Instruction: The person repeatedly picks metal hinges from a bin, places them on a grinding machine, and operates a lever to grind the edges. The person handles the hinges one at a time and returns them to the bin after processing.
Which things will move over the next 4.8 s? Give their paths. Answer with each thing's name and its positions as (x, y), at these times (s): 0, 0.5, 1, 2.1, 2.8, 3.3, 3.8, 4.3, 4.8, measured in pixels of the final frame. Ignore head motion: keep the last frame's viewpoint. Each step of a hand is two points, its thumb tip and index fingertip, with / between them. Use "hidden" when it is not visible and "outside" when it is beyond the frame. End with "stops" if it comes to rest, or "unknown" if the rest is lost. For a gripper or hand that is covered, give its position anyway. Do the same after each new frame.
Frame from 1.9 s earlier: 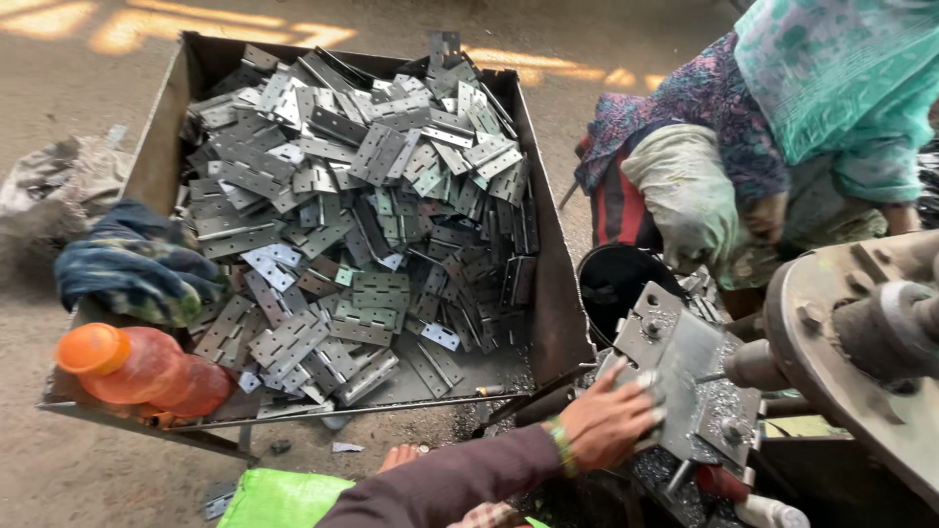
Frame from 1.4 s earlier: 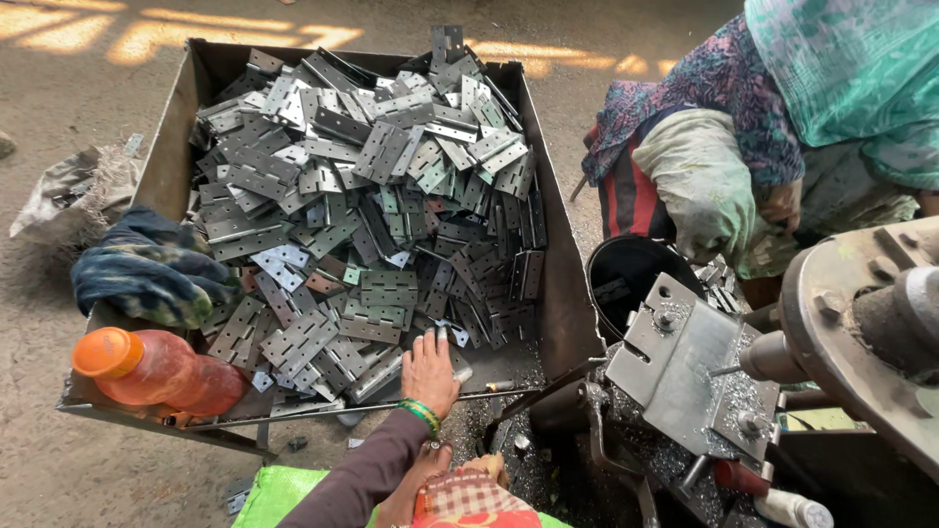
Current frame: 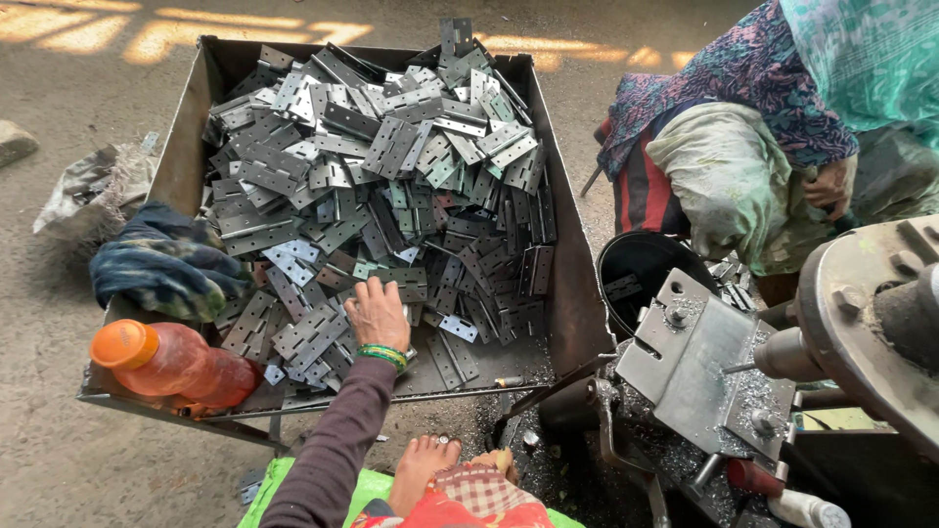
metal machine lever: (657, 502) (657, 502) outside outside (649, 525) (636, 524) (634, 526) (642, 525) (658, 527)
steel hinge: (396, 286) (402, 285) (597, 367) (689, 386) (675, 398) (687, 388) (689, 386) (696, 371) (704, 356)
left hand: (396, 305)/(394, 282) (405, 282)/(409, 269) (574, 367)/(584, 354) (648, 427)/(688, 419) (663, 438)/(661, 376) (669, 423)/(677, 376) (666, 416)/(677, 378) (674, 400)/(685, 365) (675, 385)/(689, 354)

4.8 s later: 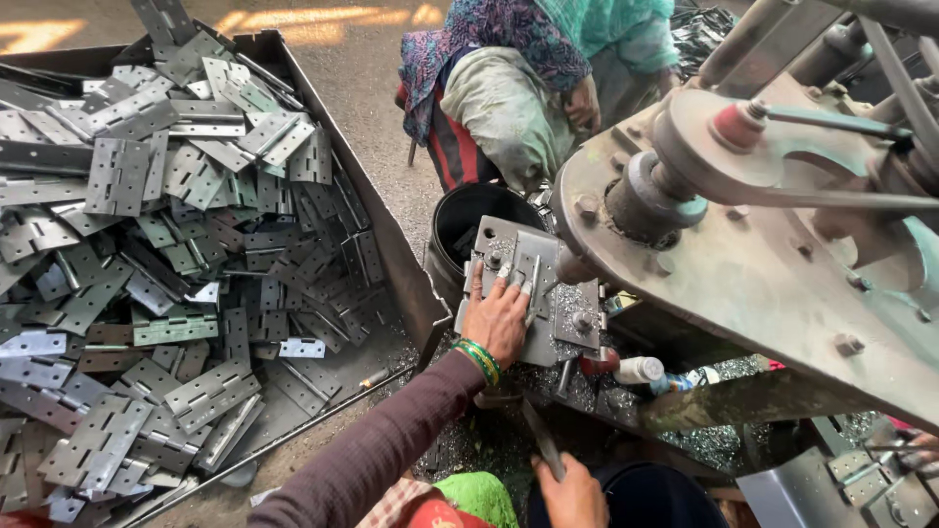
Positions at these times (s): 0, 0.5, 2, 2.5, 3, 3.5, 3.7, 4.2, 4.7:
steel hinge: (531, 283) (532, 274) (533, 262) (530, 325) (544, 318) (522, 327) (526, 326) (527, 311) (525, 309)
left hand: (521, 316)/(523, 285) (521, 307)/(521, 287) (528, 293)/(524, 285) (535, 368)/(522, 317) (534, 335)/(534, 318) (528, 355)/(522, 317) (523, 360)/(516, 323) (534, 350)/(522, 311) (528, 344)/(520, 312)
right hand: (537, 461)/(549, 472) (542, 462)/(555, 476) (523, 458)/(535, 462) (538, 462)/(550, 469) (535, 454)/(549, 475) (531, 458)/(545, 476) (537, 447)/(556, 454) (528, 455)/(547, 470) (518, 451)/(528, 461)

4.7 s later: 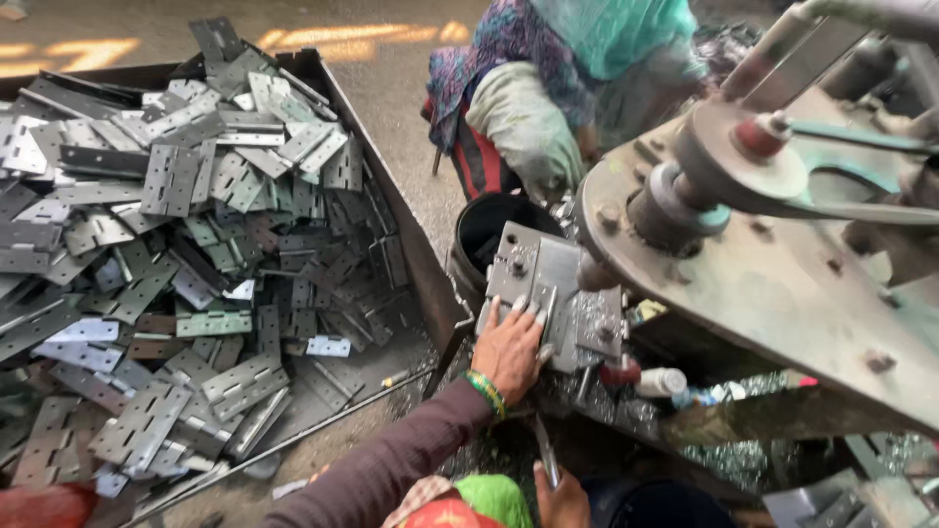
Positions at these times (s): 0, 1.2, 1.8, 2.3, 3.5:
steel hinge: (546, 317) (551, 299) (554, 291) (555, 289) (558, 274)
left hand: (547, 351)/(541, 320) (535, 329)/(537, 314) (533, 325)/(538, 320) (535, 317)/(537, 315) (537, 316)/(544, 305)
right hand: (534, 460)/(544, 471) (544, 468)/(562, 490) (545, 471)/(564, 497) (549, 471)/(563, 484) (554, 467)/(568, 486)

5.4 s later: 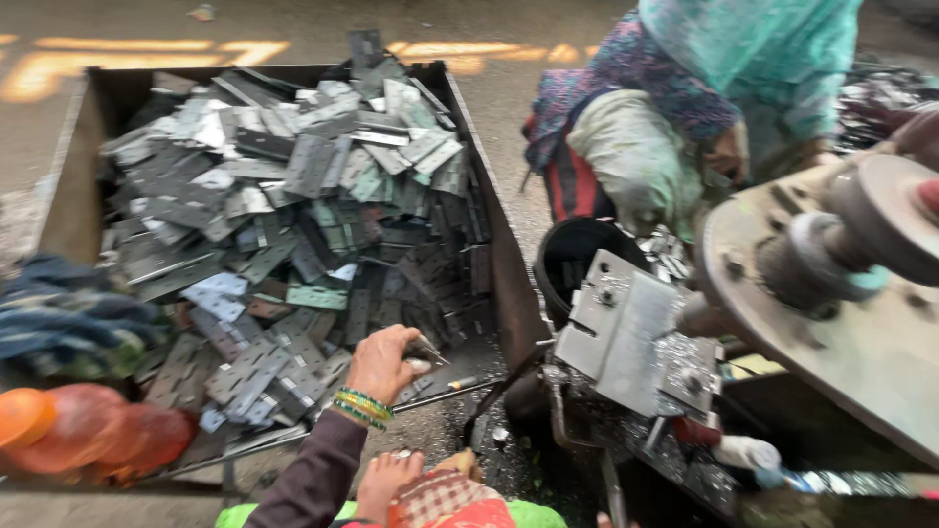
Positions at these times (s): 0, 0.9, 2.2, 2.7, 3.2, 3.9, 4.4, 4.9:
steel hinge: (423, 352) (635, 364) (637, 342) (642, 328) (644, 313) (641, 321) (640, 406) (638, 366)
left hand: (425, 365)/(420, 342) (625, 407)/(621, 356) (625, 376)/(624, 342) (617, 361)/(625, 333) (622, 343)/(627, 324) (630, 370)/(629, 319) (622, 407)/(633, 390) (643, 420)/(644, 376)
right hand: (591, 493)/(608, 503) (607, 498)/(628, 507) (600, 509)/(616, 524) (607, 511)/outside (609, 516)/outside (602, 515)/(614, 526) stops

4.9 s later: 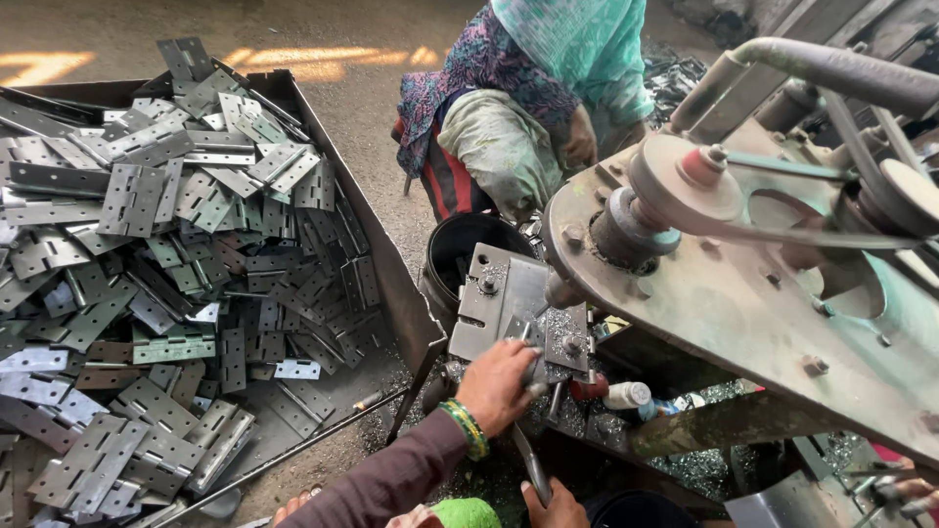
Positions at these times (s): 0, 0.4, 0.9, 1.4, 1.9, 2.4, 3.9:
steel hinge: (524, 345) (519, 339) (516, 339) (517, 337) (517, 334) (520, 319) (528, 290)
left hand: (540, 392)/(534, 352) (526, 376)/(512, 334) (519, 381)/(508, 345) (516, 381)/(510, 342) (516, 370)/(513, 338) (513, 357)/(513, 325) (512, 324)/(513, 320)
right hand: (524, 485)/(537, 495) (527, 485)/(541, 492) (530, 484)/(544, 497) (525, 485)/(545, 503) (512, 485)/(521, 502) (511, 489)/(520, 502) (538, 479)/(555, 501)

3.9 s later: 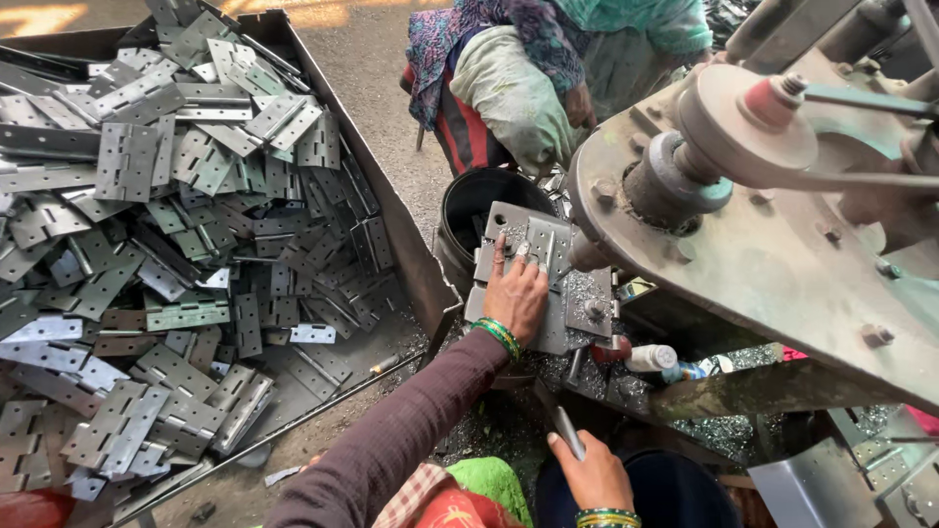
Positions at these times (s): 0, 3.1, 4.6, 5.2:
steel hinge: (117, 425) (183, 406) (553, 289) (552, 312)
left hand: (530, 286)/(531, 281) (190, 415)/(180, 384) (520, 358)/(524, 315) (518, 371)/(528, 331)
right hand: (556, 439)/(573, 459) (618, 415)/(653, 359) (555, 417)/(571, 414) (576, 316)/(585, 321)

